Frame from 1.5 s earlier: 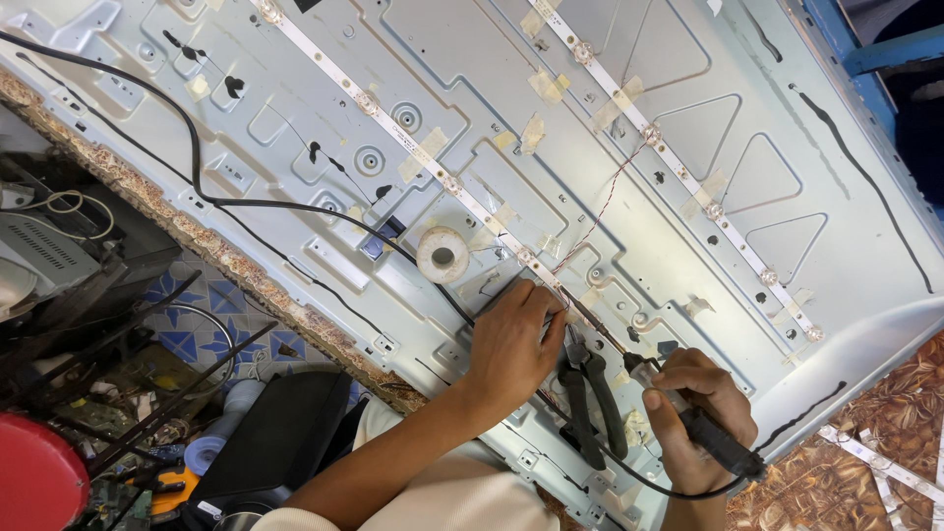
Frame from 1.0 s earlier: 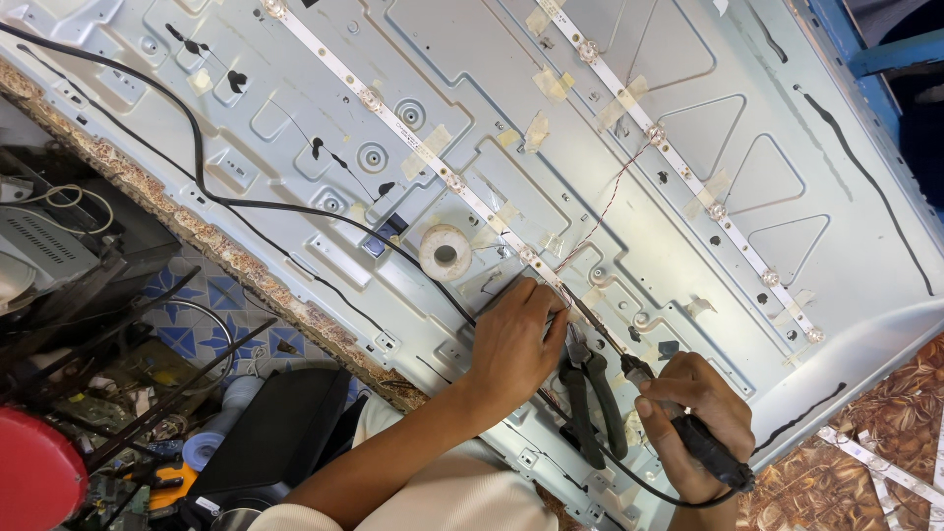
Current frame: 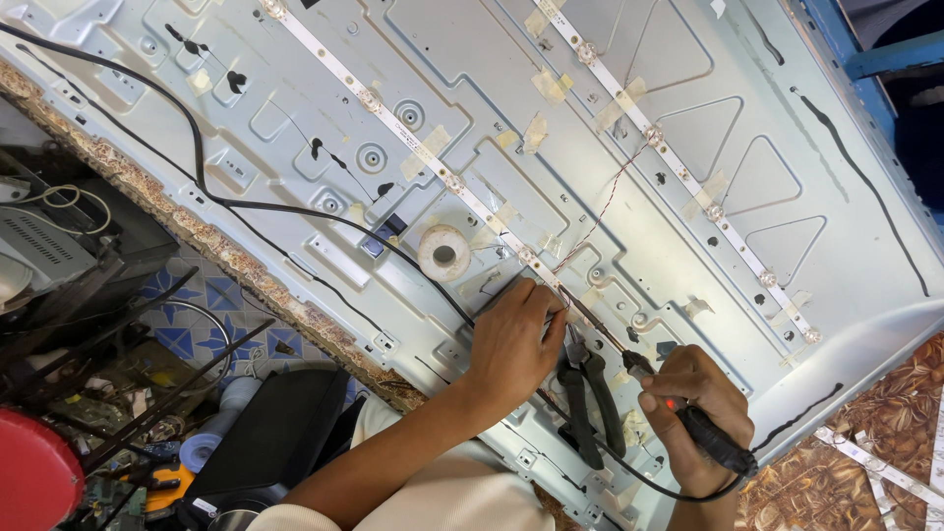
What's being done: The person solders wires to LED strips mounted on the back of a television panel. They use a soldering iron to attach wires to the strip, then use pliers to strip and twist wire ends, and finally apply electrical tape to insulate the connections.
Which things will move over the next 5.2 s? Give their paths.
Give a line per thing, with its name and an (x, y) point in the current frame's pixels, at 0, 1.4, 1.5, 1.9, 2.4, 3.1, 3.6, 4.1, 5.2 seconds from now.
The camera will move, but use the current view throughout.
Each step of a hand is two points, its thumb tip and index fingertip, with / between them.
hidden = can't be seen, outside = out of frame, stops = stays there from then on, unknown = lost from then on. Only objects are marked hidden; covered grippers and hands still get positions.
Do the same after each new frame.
soldering iron: (656, 383) (663, 382) (663, 383) (662, 383) (663, 382) (663, 384) (662, 385) (666, 389) (684, 466)
right hand: (647, 393)/(648, 393) (656, 393)/(662, 388) (656, 392)/(661, 388) (652, 391)/(659, 388) (654, 391)/(659, 386) (654, 394)/(659, 389) (654, 393)/(659, 391) (658, 396)/(663, 391) (679, 481)/(690, 472)

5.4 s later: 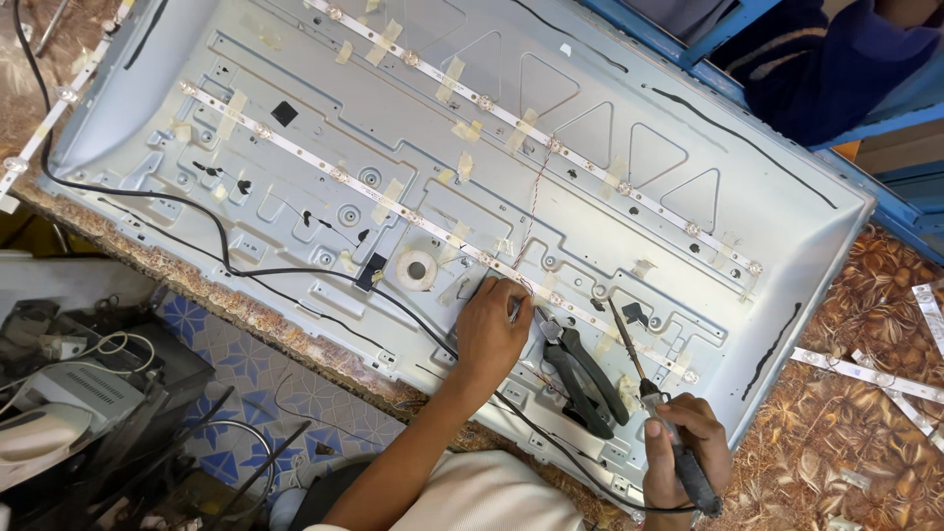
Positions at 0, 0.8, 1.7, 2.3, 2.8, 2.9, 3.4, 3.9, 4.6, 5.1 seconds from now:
soldering iron: (656, 409) (710, 503) outside outside outside outside outside outside outside outside
left hand: (525, 300)/(524, 301) (532, 302)/(528, 305) (596, 386)/(568, 405) outside outside outside (660, 520)/(658, 494) (702, 489)/(679, 469) (686, 471)/(677, 447) (558, 171)/(550, 164)
right hand: (653, 420)/(663, 414) (680, 470)/(691, 458) (683, 504)/(704, 490) (602, 518)/(640, 472) outside/(639, 506) outside/(637, 512) outside/(684, 495) outside/(712, 503) (705, 514)/(699, 487) (583, 405)/(620, 358)

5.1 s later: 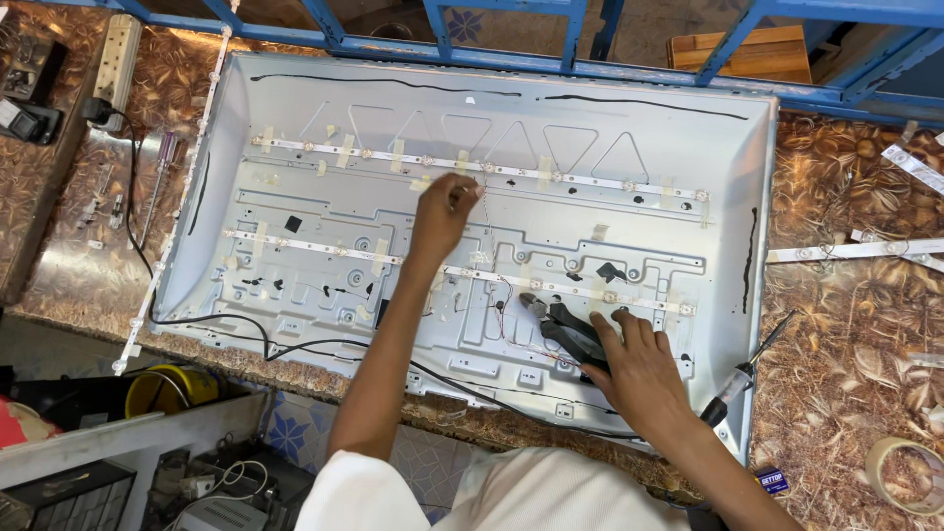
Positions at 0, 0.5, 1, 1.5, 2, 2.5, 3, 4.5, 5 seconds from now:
dark green-handled cutting pliers: (566, 329) (571, 327) (655, 312) (714, 362) (645, 342) (592, 320) (590, 319) (603, 329) (601, 337)
thin twisted red and black wire: (487, 229) (494, 224) (491, 236) (517, 260) (549, 286) (541, 284) (537, 283) (510, 265) (511, 253)
left hand: (480, 188)/(478, 186) (492, 168)/(494, 168) (487, 202)/(489, 196) (526, 240)/(531, 241) (558, 292)/(562, 295) (545, 278)/(548, 281) (542, 280)/(547, 283) (553, 284)/(555, 291) (550, 268)/(552, 273)
right hand: (583, 367)/(597, 315) (588, 360)/(590, 316) (673, 357)/(663, 313) (666, 373)/(666, 355) (620, 358)/(625, 341) (602, 343)/(602, 298) (592, 340)/(598, 298) (612, 348)/(608, 302) (617, 357)/(602, 305)

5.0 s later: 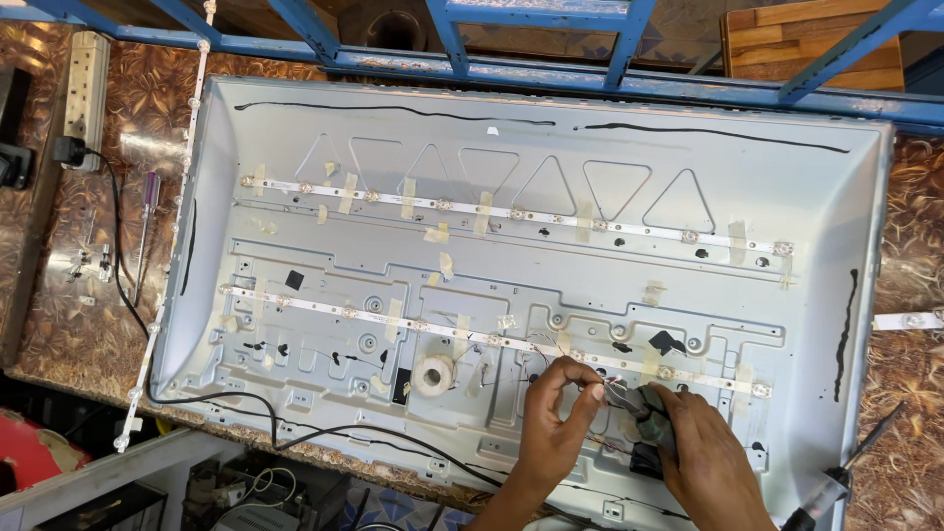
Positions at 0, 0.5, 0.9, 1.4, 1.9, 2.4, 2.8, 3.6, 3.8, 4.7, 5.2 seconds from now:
dark green-handled cutting pliers: (651, 419) (654, 424) (658, 433) (658, 434) (641, 429) (638, 426) (637, 439) (646, 463) (641, 464) (632, 464) (628, 448)
thin twisted red and black wire: (549, 353) (547, 334) (543, 333) (550, 334) (552, 353) (551, 354) (551, 361) (585, 387) (584, 395) (560, 394) (554, 385)
left hand: (600, 386)/(603, 388) (598, 365)/(602, 372) (600, 365)/(603, 369) (601, 370)/(604, 377) (594, 395)/(595, 398) (592, 398)/(595, 401) (587, 408)/(591, 402) (605, 443)/(604, 438) (597, 447)/(596, 441) (597, 461)/(592, 458) (588, 445)/(587, 434)
right hand: (672, 449)/(654, 388) (666, 454)/(663, 388) (676, 467)/(666, 398) (677, 466)/(665, 400) (664, 459)/(646, 388) (658, 448)/(643, 390) (663, 456)/(643, 412) (676, 470)/(670, 438) (670, 474)/(662, 448) (656, 472)/(643, 448) (654, 458)/(643, 437)

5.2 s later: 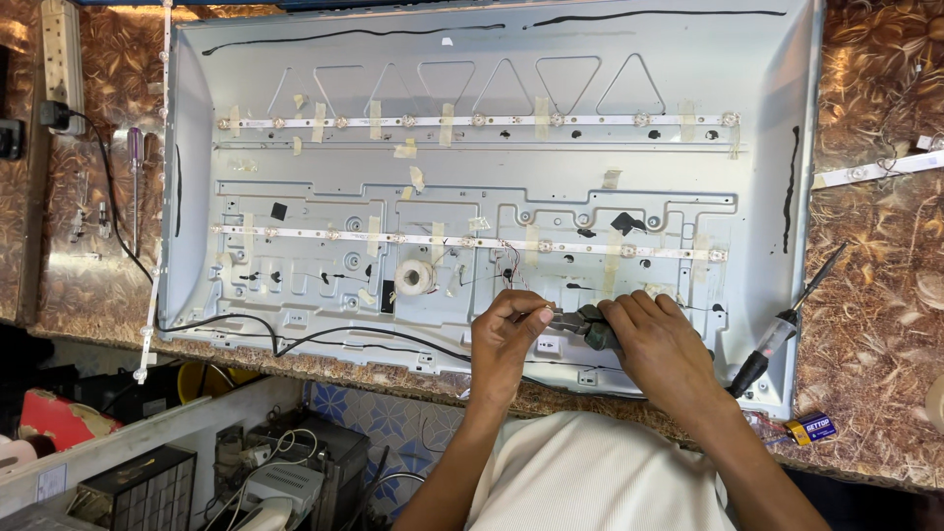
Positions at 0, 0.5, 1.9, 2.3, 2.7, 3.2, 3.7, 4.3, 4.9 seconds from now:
dark green-handled cutting pliers: (594, 326) (592, 312) (595, 305) (598, 309) (598, 313) (596, 312) stops
left hand: (547, 310)/(547, 304) (530, 296)/(539, 276) (535, 294)/(543, 292) (539, 298)/(544, 299) (542, 302)/(548, 304) (538, 302)/(544, 304) (530, 303)/(536, 305) stops
right hand: (619, 332)/(606, 312) (624, 328)/(601, 295) (619, 326)/(603, 287) (618, 329)/(607, 298) (622, 330)/(607, 303) (620, 329)/(604, 301) (605, 338)/(601, 310) (611, 332)/(595, 298) (613, 335)/(597, 299)

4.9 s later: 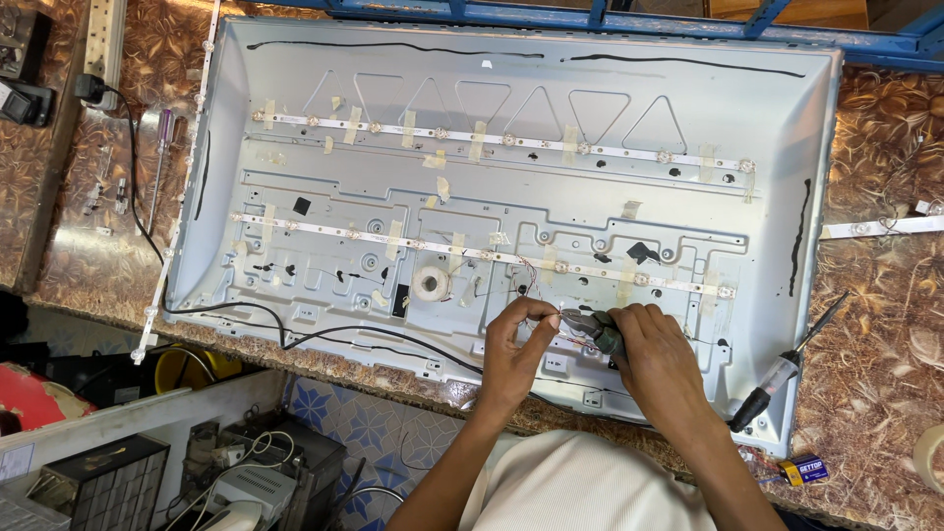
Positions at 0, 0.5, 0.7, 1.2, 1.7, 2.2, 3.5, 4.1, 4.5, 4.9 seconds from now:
right hand: (624, 358)/(612, 321) (630, 356)/(616, 321) (629, 355)/(619, 324) (626, 358)/(622, 332) (629, 348)/(617, 308) (631, 348)/(617, 308) (614, 341)/(602, 304) (616, 338)/(602, 302) (622, 344)/(604, 300) (625, 338)/(604, 295)

